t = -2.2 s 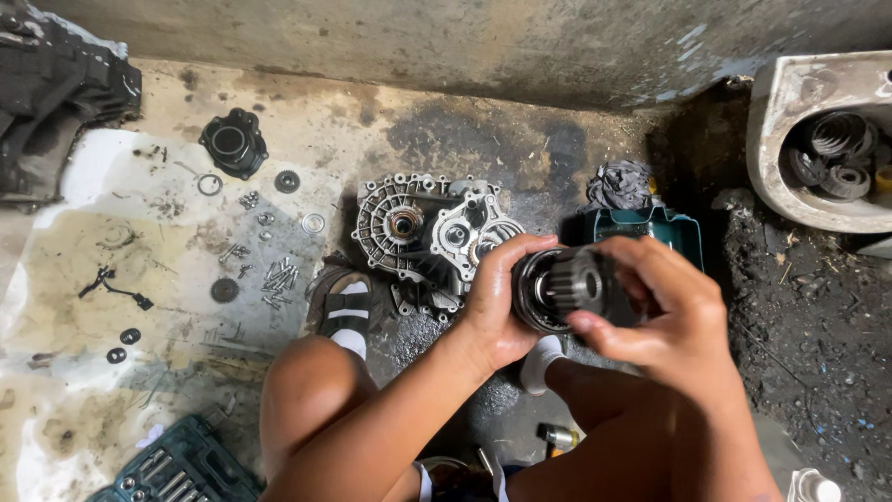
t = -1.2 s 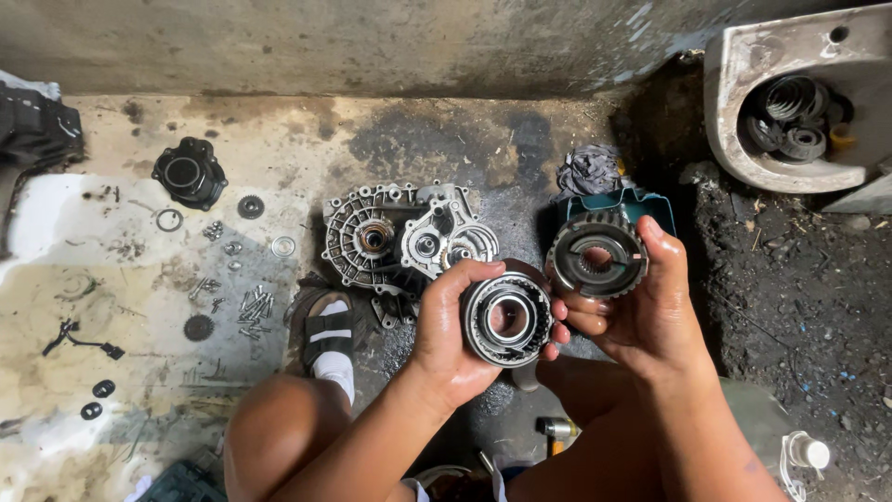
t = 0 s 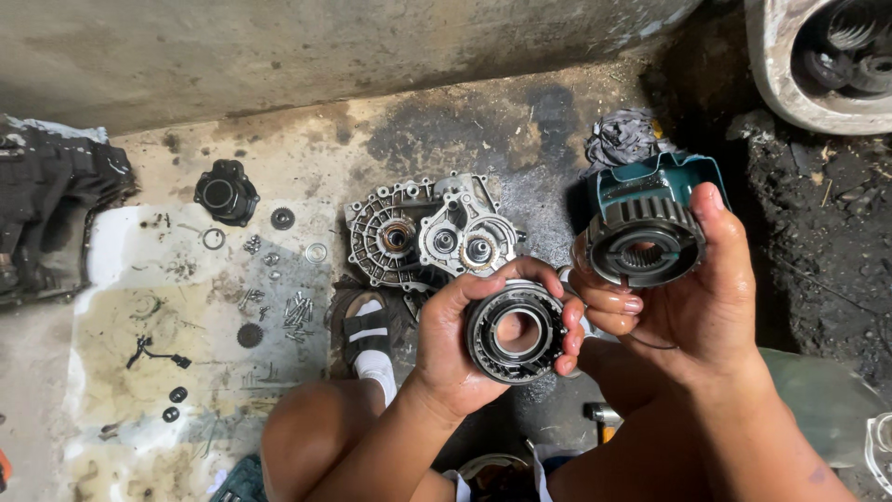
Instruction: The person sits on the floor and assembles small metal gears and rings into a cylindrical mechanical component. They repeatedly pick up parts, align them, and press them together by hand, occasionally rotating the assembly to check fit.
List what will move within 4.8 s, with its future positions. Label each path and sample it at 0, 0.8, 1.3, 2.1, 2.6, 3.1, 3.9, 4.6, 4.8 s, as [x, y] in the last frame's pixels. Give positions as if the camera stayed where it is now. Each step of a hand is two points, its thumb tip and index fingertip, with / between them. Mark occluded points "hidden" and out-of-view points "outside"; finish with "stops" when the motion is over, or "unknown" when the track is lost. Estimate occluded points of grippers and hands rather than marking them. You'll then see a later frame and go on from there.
splined metal synchronizer hub: [643, 244] [647, 237] [648, 241] [643, 239] [639, 238] [642, 225] [656, 216] [549, 238] [519, 257]
grooved metal synchronizer sleeve ring: [516, 332] [504, 343] [505, 354] [501, 354] [498, 349] [464, 290] [503, 299] [479, 294] [466, 295]
helical metal gear: [516, 330] [504, 343] [505, 357] [501, 354] [498, 351] [464, 289] [503, 298] [474, 294] [458, 293]
thin curved wire spring: [652, 343] [655, 350] [655, 355] [652, 355] [650, 353] [655, 344] [668, 333] hidden hidden
left hand: [493, 274]/[551, 292] [481, 292]/[540, 309] [488, 309]/[542, 321] [481, 303]/[540, 321] [478, 305]/[536, 316] [430, 235]/[493, 242] [467, 246]/[536, 253] [446, 263]/[502, 241] [433, 272]/[485, 244]
right hand: [720, 187]/[601, 235] [716, 181]/[585, 236] [718, 182]/[595, 225] [709, 179]/[587, 227] [707, 180]/[585, 241] [709, 165]/[581, 241] [720, 160]/[597, 236] [583, 203]/[528, 229] [541, 225]/[511, 252]

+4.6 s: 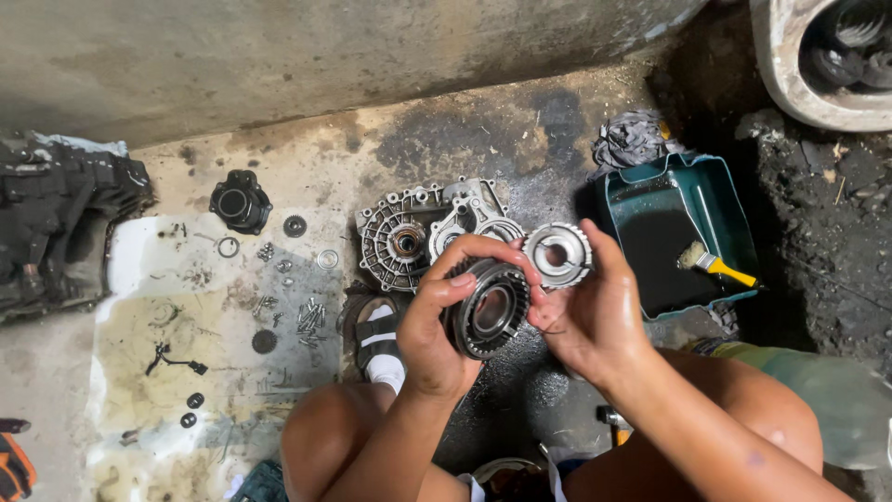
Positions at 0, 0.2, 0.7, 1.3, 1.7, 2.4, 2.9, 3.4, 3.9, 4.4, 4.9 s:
splined metal synchronizer hub: [557, 255] [530, 273] [489, 275] [436, 279] [479, 277] [602, 233] [649, 275] [675, 292] [654, 298] [652, 297] [635, 303]
grooved metal synchronizer sleeve ring: [492, 308] [480, 309] [474, 332] [431, 349] [403, 347] [407, 321] [417, 351] [426, 356] [422, 351] [448, 349] [502, 356]
helical metal gear: [488, 308] [473, 307] [450, 330] [407, 350] [402, 343] [409, 321] [420, 350] [428, 356] [424, 351] [451, 349] [502, 357]
thin curved wire spring: hidden hidden hidden hidden hidden [611, 335] [678, 323] [720, 362] [710, 374] [700, 386] [669, 398]
left hand: [462, 281]/[513, 260] [451, 289]/[497, 263] [483, 332]/[483, 286] [438, 363]/[442, 303] [349, 344]/[408, 300] [349, 289]/[413, 283] [371, 305]/[427, 319] [387, 308]/[439, 329] [388, 304]/[438, 323] [416, 308]/[465, 326] [466, 313]/[530, 331]
right hand: [589, 223]/[538, 246] [550, 243]/[522, 268] [472, 263]/[411, 270] [446, 258]/[390, 267] [513, 247]/[448, 259] [666, 204]/[602, 225] [728, 255]/[619, 252] [740, 278]/[627, 270] [749, 289]/[635, 281] [726, 289]/[611, 282] [683, 287]/[599, 293]

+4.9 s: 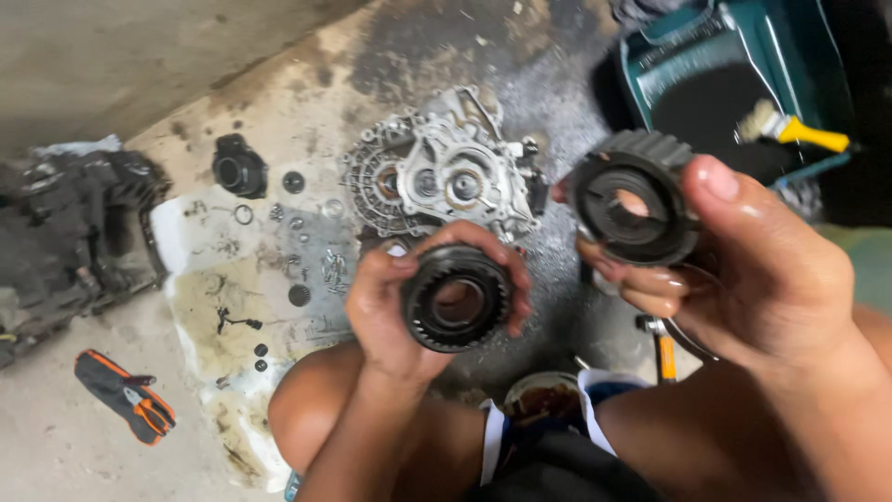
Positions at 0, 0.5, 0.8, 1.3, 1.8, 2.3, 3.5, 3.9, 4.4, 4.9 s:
splined metal synchronizer hub: [634, 199] [633, 159] [632, 152] [624, 166] [595, 190] [582, 209] [667, 176] [668, 172] [669, 168] [679, 158]
grooved metal synchronizer sleeve ring: [456, 298] [484, 249] [483, 239] [508, 198] [544, 202] [555, 222] [627, 210] [646, 186] [656, 175] [670, 165]
helical metal gear: [456, 300] [481, 248] [482, 238] [504, 197] [539, 202] [556, 220] [544, 246] [543, 242] [538, 248] [538, 236]
thin curved wire spring: [686, 339] [676, 275] [667, 272] hidden hidden hidden hidden [656, 275] [664, 268] [679, 262]
left hand: [398, 251]/[495, 259] [433, 210]/[521, 198] [434, 202]/[515, 194] [458, 166]/[516, 148] [504, 161]/[535, 160] [526, 173]/[562, 177] [515, 194]/[582, 217] [519, 190]/[588, 212] [519, 201]/[585, 222] [507, 189]/[578, 205]
right hand: [708, 161]/[585, 192] [694, 115]/[610, 167] [691, 88]/[599, 160] [643, 122]/[582, 154] [545, 272]/[580, 143] [544, 285]/[574, 154] [663, 231]/[630, 152] [712, 172]/[624, 141] [727, 154]/[629, 129] [745, 127]/[649, 133]

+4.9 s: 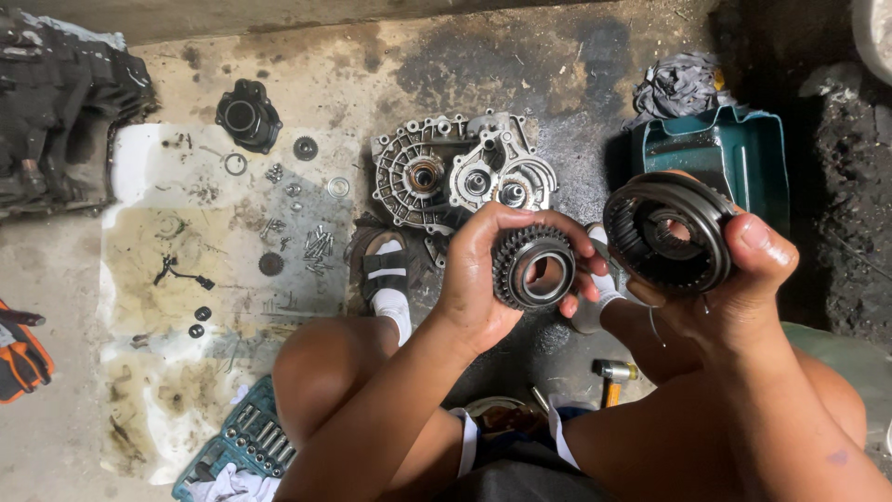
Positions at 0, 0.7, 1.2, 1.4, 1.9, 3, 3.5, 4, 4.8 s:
splined metal synchronizer hub: [677, 230] [685, 222] [674, 223] [672, 226] [681, 227] [692, 231] [663, 250] [622, 272] [684, 219]
grooved metal synchronizer sleeve ring: [668, 234] [683, 221] [676, 219] [673, 223] [676, 227] [651, 237] [626, 250] [588, 268] [569, 264]
helical metal gear: [535, 268] [541, 248] [537, 248] [538, 251] [559, 253] [603, 246] [599, 247] [557, 265] [567, 266]
thin curved wire spring: [655, 326] [676, 320] [681, 323] [681, 326] [676, 321] hidden hidden hidden hidden
left hand: [517, 213]/[582, 248] [515, 198]/[577, 223] [511, 196]/[574, 217] [514, 198]/[578, 223] [534, 200]/[598, 228] [579, 195]/[620, 206] [605, 196]/[630, 211] [565, 207]/[591, 217] [546, 207]/[613, 242]
right hand: [751, 218]/[649, 201] [783, 168]/[659, 220] [759, 158]/[627, 211] [758, 166]/[630, 216] [751, 200]/[650, 215] [641, 254]/[688, 194] [604, 279]/[665, 198] [561, 318]/[631, 220] [740, 172]/[644, 193]

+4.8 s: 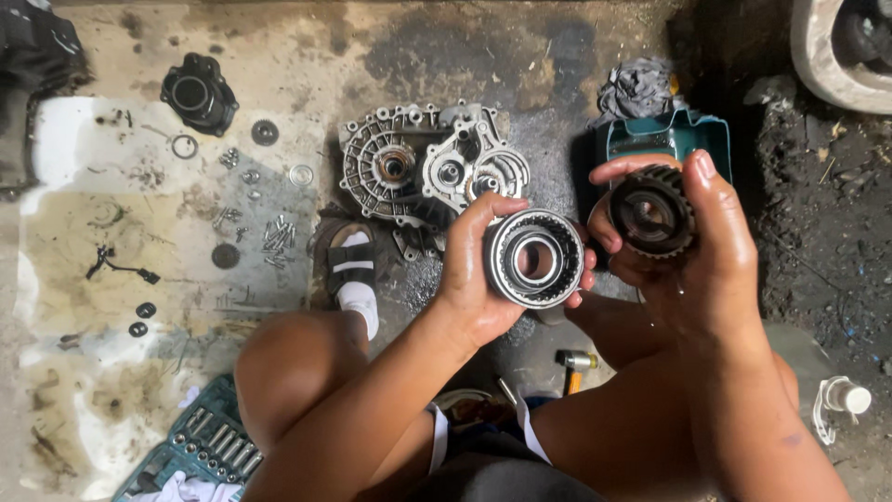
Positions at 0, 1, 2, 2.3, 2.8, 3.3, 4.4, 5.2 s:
splined metal synchronizer hub: [652, 212] [628, 240] [554, 283] [549, 282] [550, 278] [560, 278] [656, 211] [564, 255]
grooved metal synchronizer sleeve ring: [535, 258] [528, 254] [497, 288] [492, 285] [494, 281] [504, 268] [531, 248] [541, 254]
helical metal gear: [534, 259] [528, 256] [495, 285] [493, 281] [495, 281] [503, 268] [530, 246] hidden
left hand: [513, 198]/[579, 235] [504, 199]/[563, 223] [476, 228]/[513, 236] [470, 227]/[511, 233] [472, 218]/[509, 231] [494, 216]/[520, 215] [514, 196]/[577, 229] [539, 204]/[560, 212]
right hand: [709, 164]/[613, 185] [556, 301]/[594, 194] [492, 345]/[532, 228] [485, 343]/[530, 223] [496, 332]/[529, 223] [513, 329]/[532, 209] [739, 146]/[606, 220] [561, 307]/[582, 208]

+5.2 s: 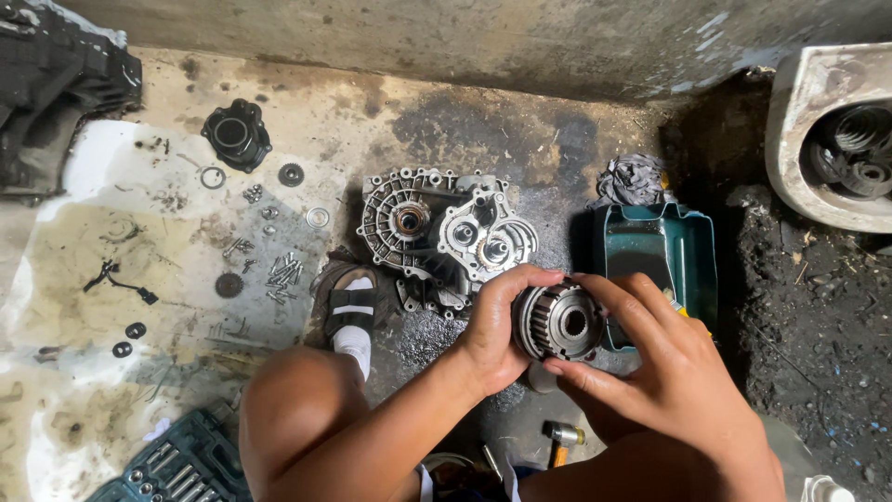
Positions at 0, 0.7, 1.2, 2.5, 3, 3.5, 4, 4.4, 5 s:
splined metal synchronizer hub: [566, 321] [575, 325] [569, 328] [572, 347] [575, 343] [581, 350] [594, 347] [597, 360] [595, 372]
grooved metal synchronizer sleeve ring: [542, 318] [552, 321] [545, 325] [552, 341] [554, 340] [560, 344] [563, 340] [552, 359] [571, 361]
left hand: [544, 271]/[563, 281] [555, 266]/[586, 290] [556, 277]/[586, 290] [564, 287]/[578, 304] [565, 287]/[585, 305] [573, 289]/[589, 307] [568, 281]/[593, 303] [569, 302]/[595, 336] [588, 301]/[609, 337]
right hand: [560, 371]/[585, 279] [571, 371]/[598, 281] [563, 373]/[591, 284] [597, 391]/[579, 303] [584, 397]/[598, 308] [579, 399]/[600, 310] [594, 395]/[615, 303] [602, 407]/[620, 318] [603, 425]/[605, 332]

